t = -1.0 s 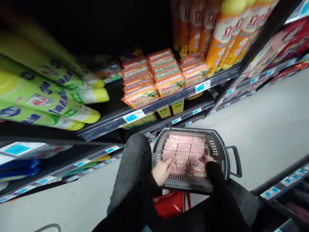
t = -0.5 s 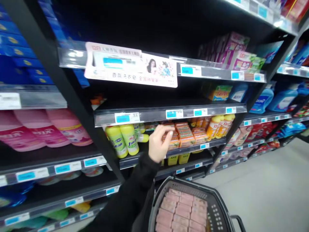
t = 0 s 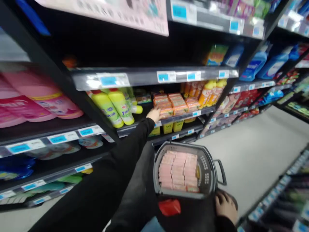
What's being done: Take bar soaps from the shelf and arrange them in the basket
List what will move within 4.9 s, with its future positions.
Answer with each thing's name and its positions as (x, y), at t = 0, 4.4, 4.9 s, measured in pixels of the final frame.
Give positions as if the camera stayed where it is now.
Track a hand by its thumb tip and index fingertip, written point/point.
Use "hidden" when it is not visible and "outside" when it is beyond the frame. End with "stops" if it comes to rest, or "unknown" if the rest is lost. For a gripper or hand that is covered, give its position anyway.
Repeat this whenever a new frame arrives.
orange wrapped bar soap: (166, 113) (198, 164) (199, 163)
left hand: (163, 115)/(161, 110) (191, 166)/(193, 172) (178, 191)/(176, 186)
right hand: (217, 196)/(215, 193) (204, 172)/(202, 170) unknown

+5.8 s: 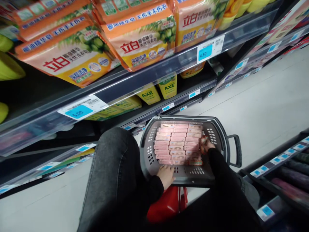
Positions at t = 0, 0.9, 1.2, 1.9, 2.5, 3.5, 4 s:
right hand: (201, 143)/(205, 141) (199, 150)/(204, 145) (196, 149)/(204, 144) (202, 142)/(202, 140) (203, 148)/(203, 138) (207, 143)/(205, 136) (206, 144)/(204, 137)

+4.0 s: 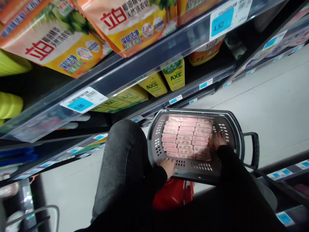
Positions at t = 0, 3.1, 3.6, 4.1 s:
right hand: (215, 140)/(214, 132) (227, 185)/(229, 182) stops

